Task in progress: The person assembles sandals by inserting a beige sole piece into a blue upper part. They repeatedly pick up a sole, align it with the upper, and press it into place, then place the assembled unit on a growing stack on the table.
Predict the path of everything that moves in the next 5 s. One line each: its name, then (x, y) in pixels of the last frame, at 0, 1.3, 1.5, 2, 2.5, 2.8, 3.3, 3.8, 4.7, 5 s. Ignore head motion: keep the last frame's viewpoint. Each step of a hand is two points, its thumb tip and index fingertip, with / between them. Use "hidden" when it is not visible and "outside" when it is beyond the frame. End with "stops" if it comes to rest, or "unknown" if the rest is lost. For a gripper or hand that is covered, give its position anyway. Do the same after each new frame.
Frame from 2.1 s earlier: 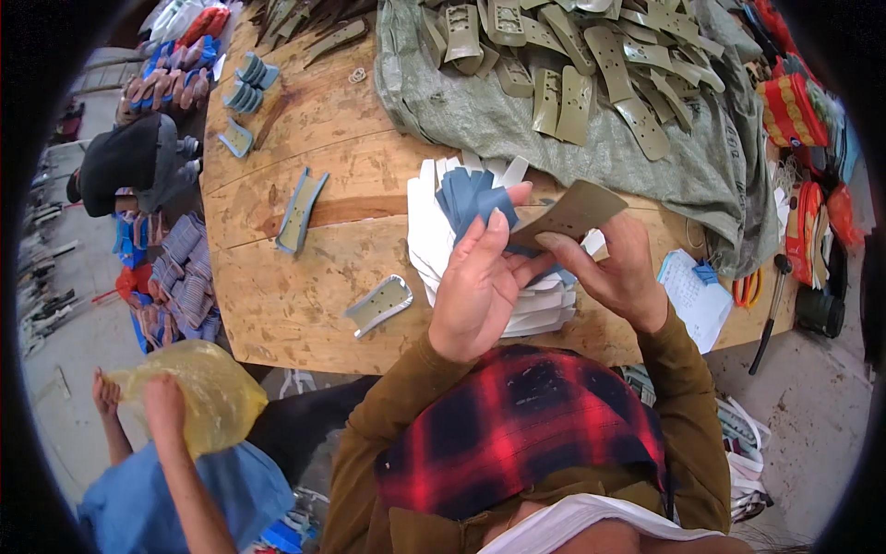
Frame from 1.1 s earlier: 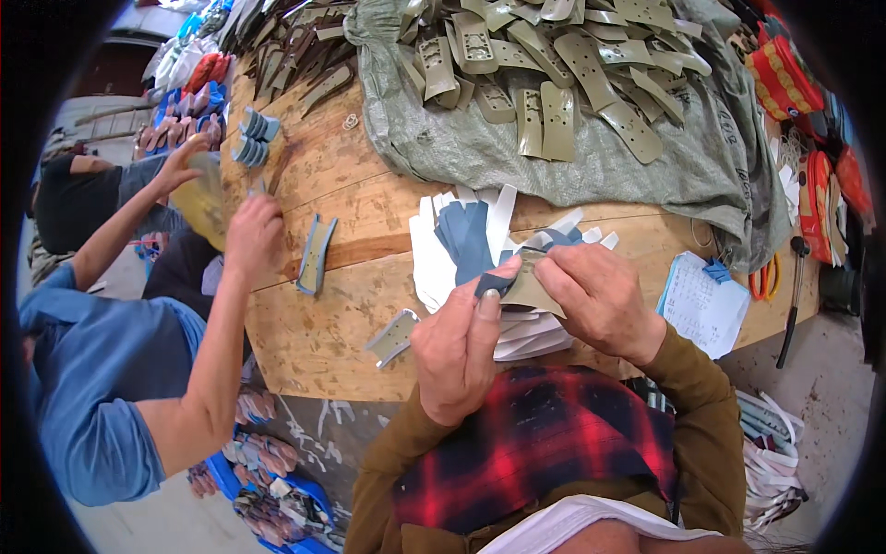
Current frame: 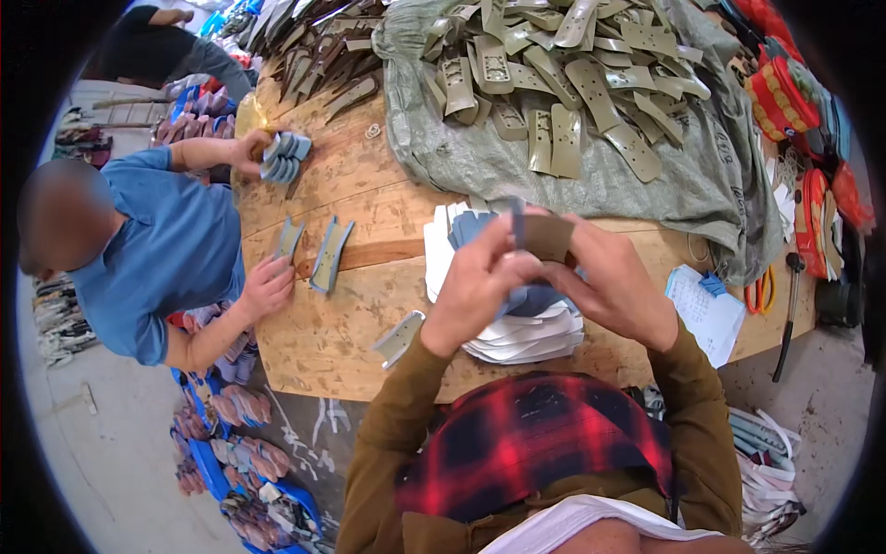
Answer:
beige plastic sole piece: (544, 238) (516, 281) (522, 274) (510, 293) (359, 284) (325, 268) (332, 279) stops
blue U-shaped strip: (516, 226) (534, 264) (531, 264) (489, 281) (374, 277) (361, 277) (341, 278) stops
beige plastic sole piece: (633, 151) (633, 151) (633, 151) (633, 151) (633, 151) (633, 151) (633, 151) (670, 161) (582, 245) (582, 245)
blue U-shaped strip: hidden hidden hidden hidden (486, 284) (488, 278) (547, 263) (510, 244) (519, 245) (519, 245)
left hand: (540, 254)/(543, 220) (494, 286)/(498, 272) (494, 279)/(498, 266) (516, 295)/(518, 274) (356, 274)/(360, 273) (332, 270)/(337, 264) (491, 243)/(519, 245) (487, 231)/(515, 212) (509, 239)/(538, 219) (509, 240)/(537, 220)
right hand: (550, 276)/(541, 234) (539, 261)/(522, 259) (567, 249)/(532, 250) (532, 270)/(521, 272) (539, 288)/(535, 276) (516, 291)/(512, 279) (609, 227)/(602, 205) (661, 170)/(667, 171) (572, 269)/(573, 229) (570, 272)/(572, 233)

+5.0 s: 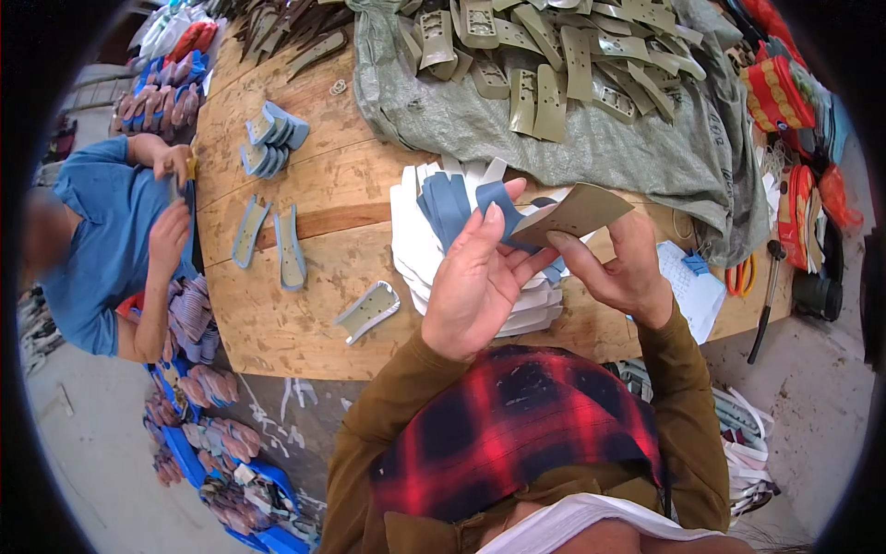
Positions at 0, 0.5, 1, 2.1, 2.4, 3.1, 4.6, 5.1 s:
beige plastic sole piece: (572, 215) (577, 228) (548, 257) (533, 254) (532, 250) (549, 246) (504, 286) (504, 269)
blue U-shaped strip: (500, 211) (502, 202) (494, 212) (473, 240) (492, 250) (504, 209) (530, 214) (541, 206)
left hand: (490, 205)/(520, 184) (495, 207)/(520, 180) (501, 234)/(487, 242) (474, 255)/(480, 234) (496, 258)/(496, 226) (537, 240)/(535, 218) (519, 268)/(503, 243) (500, 254)/(486, 242)
right hand: (556, 243)/(562, 200) (558, 246)/(566, 213) (561, 262)/(563, 242) (548, 268)/(551, 237) (545, 264)/(549, 234) (548, 281)/(532, 228) (557, 238)/(525, 249) (534, 233)/(527, 225)

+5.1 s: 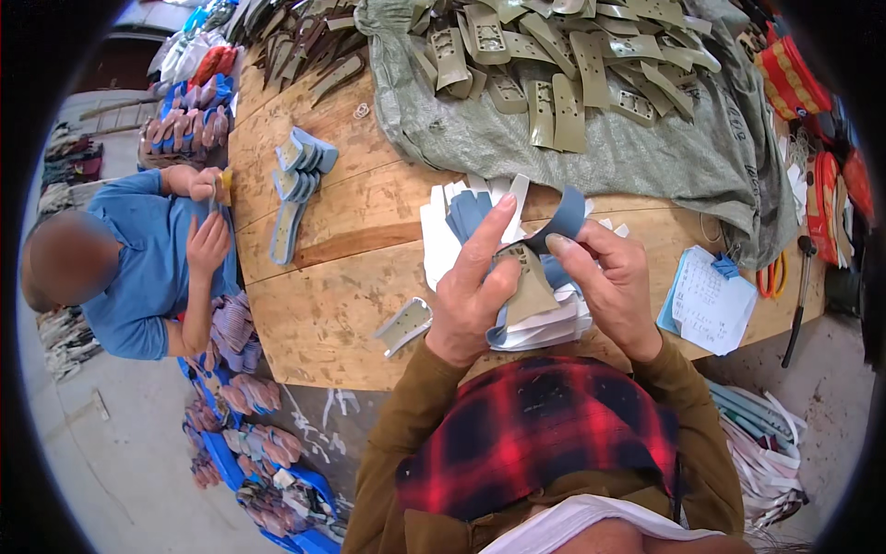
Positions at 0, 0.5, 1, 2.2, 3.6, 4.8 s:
beige plastic sole piece: (529, 285) (533, 273) (527, 255) (357, 257) (329, 271) (329, 271)
blue U-shaped strip: (562, 222) (561, 237) (544, 238) (367, 251) (339, 271) (339, 271)
stack of blue strips: (469, 216) (469, 216) (469, 216) (469, 216) (510, 247) (832, 255)
left hand: (526, 270)/(510, 259) (519, 259)/(513, 251) (508, 264)/(505, 241) (358, 256)/(346, 241) (514, 305)/(503, 286) (518, 304)/(510, 280)
right hand: (556, 249)/(549, 241) (563, 261)/(549, 247) (604, 251)/(585, 224) (544, 274)/(541, 245) (539, 276)/(534, 244) (843, 235)/(846, 212)

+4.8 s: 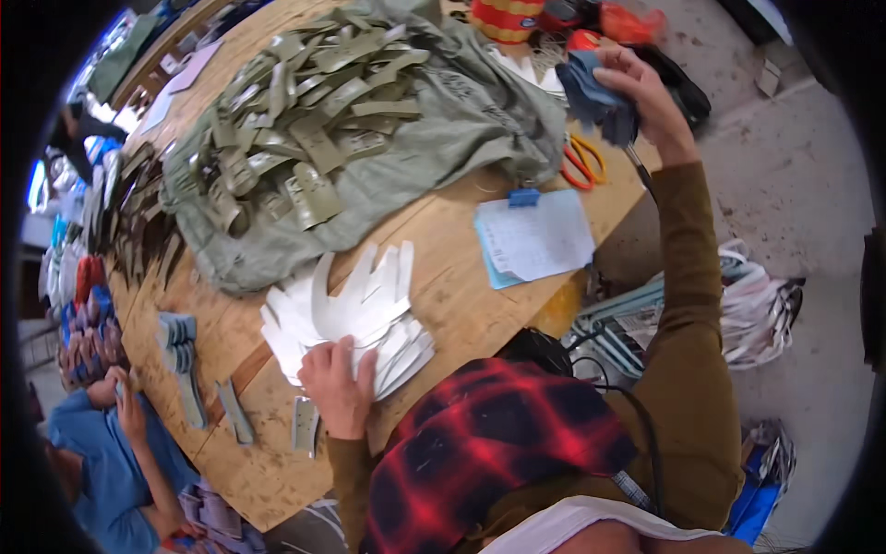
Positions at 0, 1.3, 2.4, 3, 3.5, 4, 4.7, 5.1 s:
stack of blue strips: (595, 97) (625, 88) hidden hidden hidden hidden hidden hidden
beige plastic sole piece: (318, 191) (318, 191) (318, 191) (318, 191) (318, 191) (332, 181) (348, 224) (325, 281)
white U-shaped strip: (332, 316) (332, 316) (332, 316) (338, 284) (323, 321) (293, 342) (317, 326) (314, 335)
left hand: (370, 355)/(350, 340) (364, 360)/(345, 343) (371, 350)/(349, 338) (373, 381)/(359, 371) (301, 330)/(323, 310) (285, 350)/(289, 326) (286, 334)/(299, 298) (291, 340)/(308, 302)
right hand: (599, 72)/(592, 54) (624, 69)/(616, 60) (563, 73)/(559, 71) (365, 306)/(360, 293) (338, 280)/(308, 265) (356, 174)/(346, 168) (343, 264)/(329, 233) (325, 314)/(310, 297)

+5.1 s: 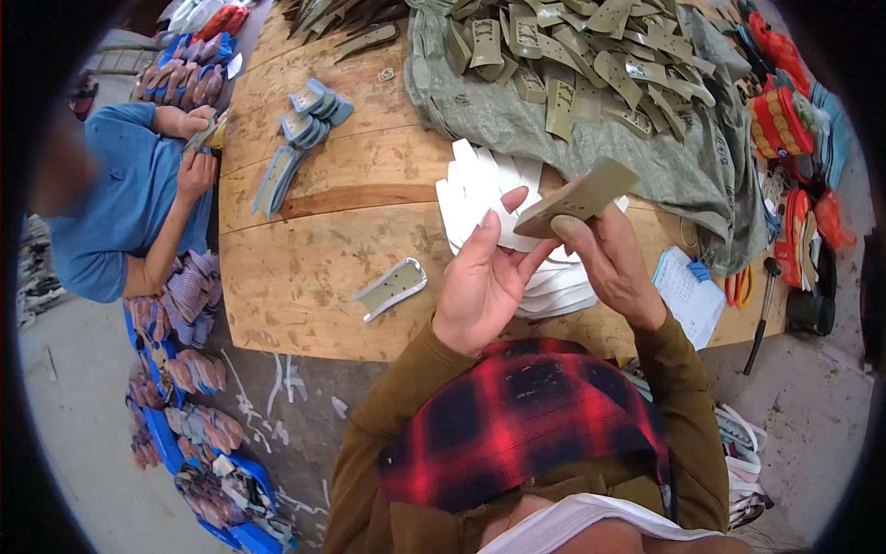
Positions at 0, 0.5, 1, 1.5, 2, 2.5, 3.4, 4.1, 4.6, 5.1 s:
beige plastic sole piece: (577, 199) (563, 209) (566, 210) (542, 260) (539, 248) (543, 232) (541, 239) (533, 220) (542, 206) (564, 221)
white U-shaped strip: (509, 229) (498, 209) (503, 202) (485, 206) (505, 234) (515, 225) (520, 227) (520, 207) (526, 198) (542, 204)
left hand: (483, 213)/(521, 194) (488, 210)/(525, 193) (498, 210)/(534, 193) (483, 211)/(480, 212) (502, 237)/(520, 221) (517, 233)/(529, 204) (521, 161)/(546, 196) (514, 187)/(507, 187) (508, 187)/(493, 199) (517, 177)/(525, 198)
right hand: (557, 226)/(549, 198) (552, 230)/(544, 197) (556, 231)/(552, 198) (555, 269)/(549, 243) (549, 262)/(547, 234) (551, 248)/(553, 229) (537, 266)/(524, 224) (545, 241)/(550, 229) (553, 223)/(555, 211) (571, 236)/(573, 212)

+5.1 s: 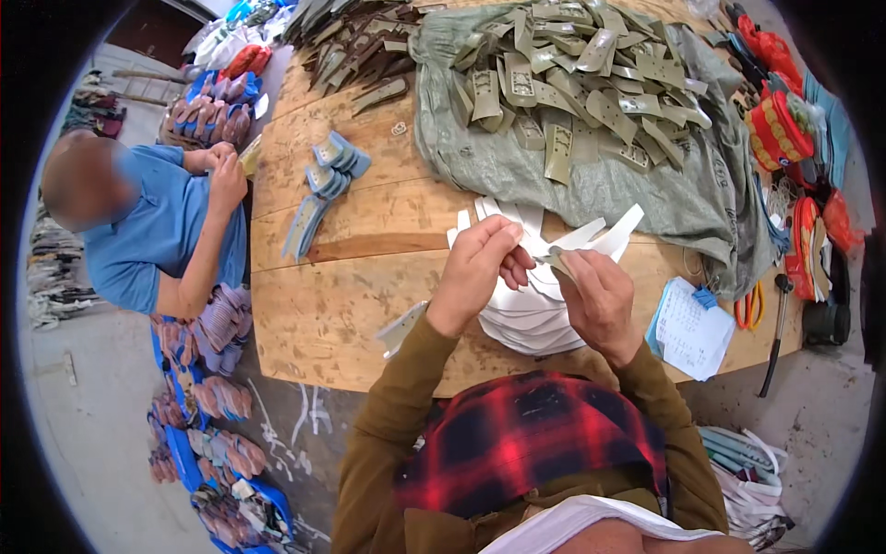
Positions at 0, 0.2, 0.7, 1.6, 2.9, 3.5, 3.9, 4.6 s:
beige plastic sole piece: (559, 262) (573, 276) (558, 253) (560, 255) (601, 273) (567, 270) (561, 277) (570, 270)
white U-shaped strip: (536, 248) (531, 247) (532, 218) (539, 224) (590, 238) (545, 244) (534, 254) (568, 222)
left hand: (513, 224)/(523, 243) (496, 208)/(509, 221) (530, 233)/(527, 219) (536, 237)/(536, 226) (507, 215)/(532, 215) (538, 242)/(539, 239) (518, 236)/(521, 241) (517, 235)/(549, 222)
right hand: (568, 275)/(566, 253) (572, 277)/(574, 258) (564, 270)/(567, 251) (551, 280)/(558, 239) (587, 265)/(574, 261) (555, 273)/(571, 254) (557, 290)/(569, 275) (568, 271)/(564, 248)

